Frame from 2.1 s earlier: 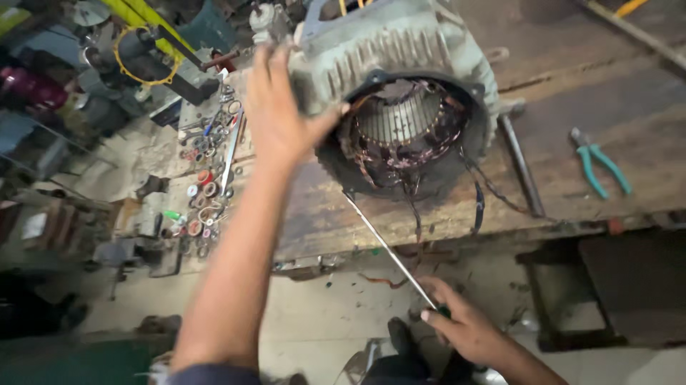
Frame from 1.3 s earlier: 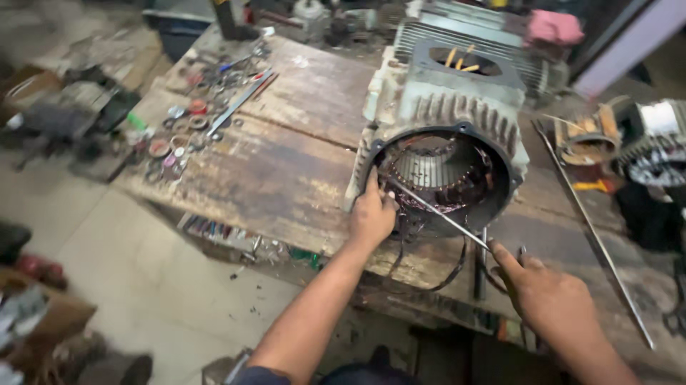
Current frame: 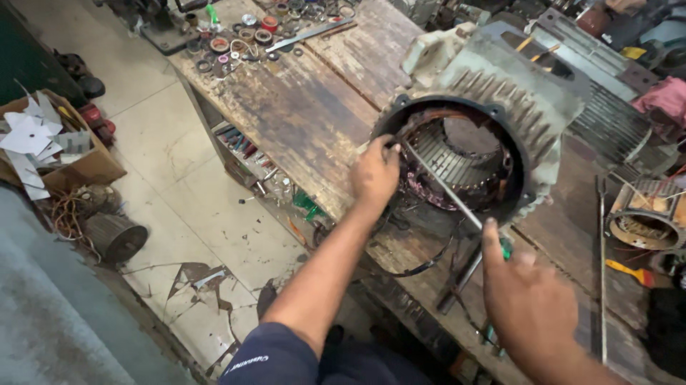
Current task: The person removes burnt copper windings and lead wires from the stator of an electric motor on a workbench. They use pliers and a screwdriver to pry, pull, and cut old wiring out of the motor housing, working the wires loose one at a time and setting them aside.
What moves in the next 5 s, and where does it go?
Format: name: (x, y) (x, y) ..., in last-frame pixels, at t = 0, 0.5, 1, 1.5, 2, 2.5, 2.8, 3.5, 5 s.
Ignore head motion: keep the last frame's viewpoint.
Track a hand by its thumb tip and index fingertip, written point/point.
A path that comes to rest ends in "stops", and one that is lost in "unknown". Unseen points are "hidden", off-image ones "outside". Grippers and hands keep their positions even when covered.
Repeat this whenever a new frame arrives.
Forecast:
long green-handled screwdriver: (463, 209) (479, 150) (484, 157) (496, 172) (474, 204) (468, 209) (469, 209) (452, 208) (461, 218)
left hand: (397, 148)/(390, 138) (396, 146)/(387, 131) (396, 142)/(394, 129) (414, 175)/(408, 173) (398, 151)/(389, 136) (398, 146)/(390, 138) (397, 146)/(389, 141) (396, 152)/(386, 149) (397, 140)/(399, 124)
right hand: (507, 269)/(492, 226) (551, 174)/(530, 153) (561, 175)/(520, 144) (532, 178)/(531, 176) (508, 257)/(508, 233) (498, 260)/(499, 235) (506, 270)/(496, 228) (463, 256)/(487, 239) (452, 266)/(469, 277)

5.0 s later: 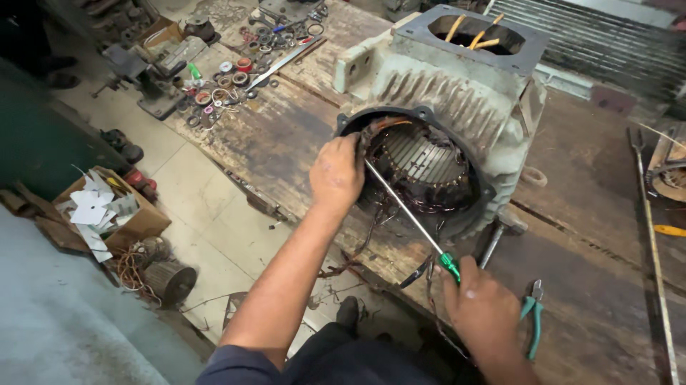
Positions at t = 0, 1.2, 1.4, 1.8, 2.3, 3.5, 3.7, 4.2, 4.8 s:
long green-handled screwdriver: (418, 225) (582, 305) (563, 290) stops
teal-handled cutting pliers: (532, 313) (532, 313) (531, 305) (660, 369) (383, 180) (370, 157) (367, 163) (390, 190) (387, 188)
left hand: (359, 151)/(357, 135) (364, 157)/(349, 144) (368, 150)/(356, 145) (375, 180)/(366, 146) (370, 192)/(375, 153) (367, 189)/(384, 160) (369, 179)/(382, 153) (375, 158)/(379, 146) (381, 156)/(376, 141)
right hand: (441, 270)/(463, 278) (539, 348)/(571, 346) (503, 315)/(532, 314) (636, 330)/(654, 329) (419, 225)/(417, 221) (417, 196)/(411, 210) (408, 200)/(400, 210) (413, 218)/(407, 216) (411, 202)/(405, 200)

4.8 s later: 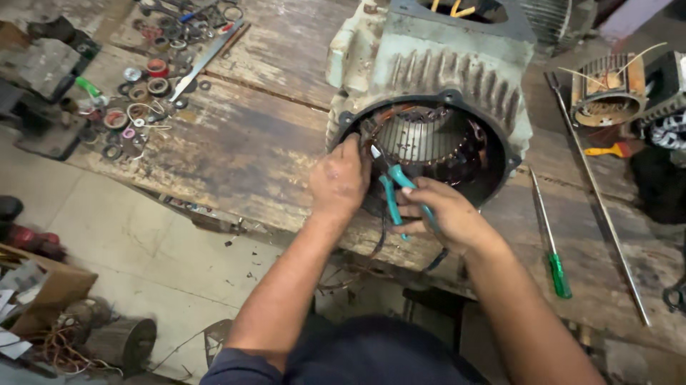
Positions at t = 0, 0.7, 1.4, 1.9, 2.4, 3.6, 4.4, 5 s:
teal-handled cutting pliers: (396, 184) (402, 178) (397, 175) (398, 178) (402, 178) (397, 182) (522, 242) (450, 51)
left hand: (365, 150)/(356, 136) (363, 160)/(362, 143) (363, 158)/(361, 141) (364, 158)/(361, 142) (368, 159)/(362, 144) (367, 160)/(361, 147) (371, 157)/(352, 150) (358, 151)/(344, 152)
right hand: (410, 190)/(399, 189) (421, 176)/(404, 182) (407, 174)/(402, 191) (422, 193)/(402, 182) (427, 191)/(408, 182) (403, 181)/(402, 202) (519, 266)/(511, 253) (437, 76)/(457, 58)

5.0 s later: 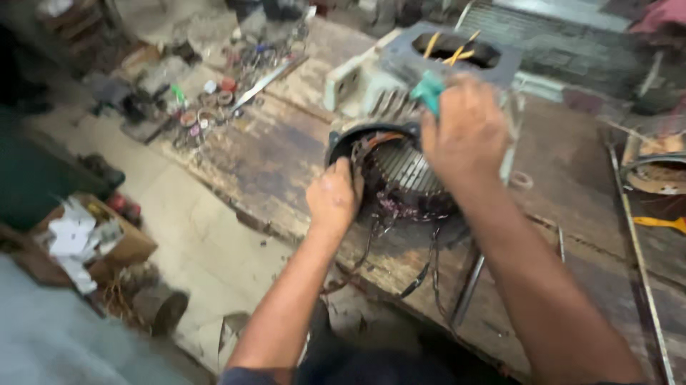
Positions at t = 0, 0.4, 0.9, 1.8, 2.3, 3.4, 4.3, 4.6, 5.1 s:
teal-handled cutting pliers: (431, 92) (431, 94) (432, 89) (435, 84) (499, 181) (399, 190) (385, 178) (386, 184) (436, 216)
left hand: (360, 174)/(347, 172) (364, 169)/(350, 147) (363, 165)/(350, 160) (368, 173)/(359, 174) (357, 168)/(364, 142) (375, 147)/(361, 135) (368, 124)/(364, 127) (370, 136)/(367, 138) (409, 195)/(407, 188)
right hand: (420, 114)/(438, 98) (424, 110)/(445, 105) (429, 107)/(450, 101) (430, 102)/(450, 89) (484, 190)/(497, 171) (403, 202)/(404, 202) (389, 186)/(386, 186) (389, 192)/(387, 194) (438, 232)/(433, 223)

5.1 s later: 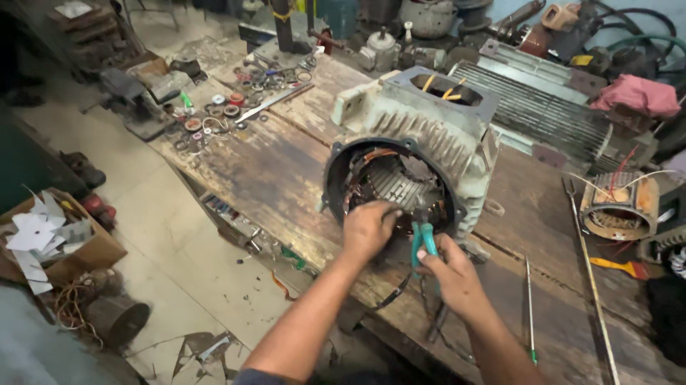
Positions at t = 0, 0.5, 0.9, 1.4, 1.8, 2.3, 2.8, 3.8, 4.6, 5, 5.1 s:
teal-handled cutting pliers: (421, 235) (410, 219) (407, 210) (407, 221) (371, 194) (368, 180) (383, 187) (364, 321) (369, 347) (372, 348) (367, 343)
left hand: (399, 214)/(398, 208) (374, 160)/(364, 150) (375, 177)/(363, 154) (369, 186)/(365, 159) (361, 211)/(374, 196) (364, 228)/(373, 212) (369, 243)/(379, 227) (380, 200)/(381, 159) (370, 182)/(374, 179) (317, 244)/(318, 234) (250, 282)/(256, 275)
right hand: (422, 249)/(418, 242) (415, 231)/(410, 228) (408, 226)/(404, 220) (414, 252)/(407, 227) (376, 212)/(371, 203) (375, 194)/(362, 188) (398, 196)/(379, 196) (366, 340)/(363, 323) (374, 372)/(373, 358) (377, 375)/(376, 364) (373, 368)/(371, 351)

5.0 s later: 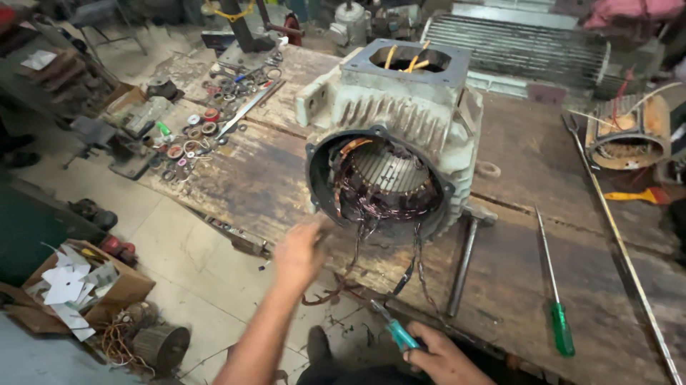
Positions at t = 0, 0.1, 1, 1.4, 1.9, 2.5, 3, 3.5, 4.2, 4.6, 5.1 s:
long green-handled screwdriver: (553, 281) (553, 281) (553, 281) (553, 281) (553, 281) (553, 281) (553, 281) (558, 282) (552, 275) (496, 219) (496, 216)
teal-handled cutting pliers: (398, 332) (392, 328) (359, 290) (405, 197) (403, 190) (399, 199) (620, 363) (532, 309) stops
left hand: (320, 243)/(319, 233) (266, 293)/(270, 285) (311, 255)/(311, 246) (335, 215)/(328, 173) (355, 226)/(347, 172) (359, 223)/(345, 165) (360, 220)/(349, 168) (353, 203)/(330, 163) (371, 181)/(352, 139) (376, 165)/(364, 130) (370, 162)/(364, 133)
right hand: (407, 357)/(405, 346) (401, 351)/(397, 335) (373, 315)/(366, 296) (404, 221)/(409, 220) (409, 210)/(414, 213) (396, 219)/(407, 221) (618, 366)/(626, 366) (558, 307)/(586, 307) (614, 362)/(617, 319) (526, 275)/(524, 236) (516, 263)/(533, 244)

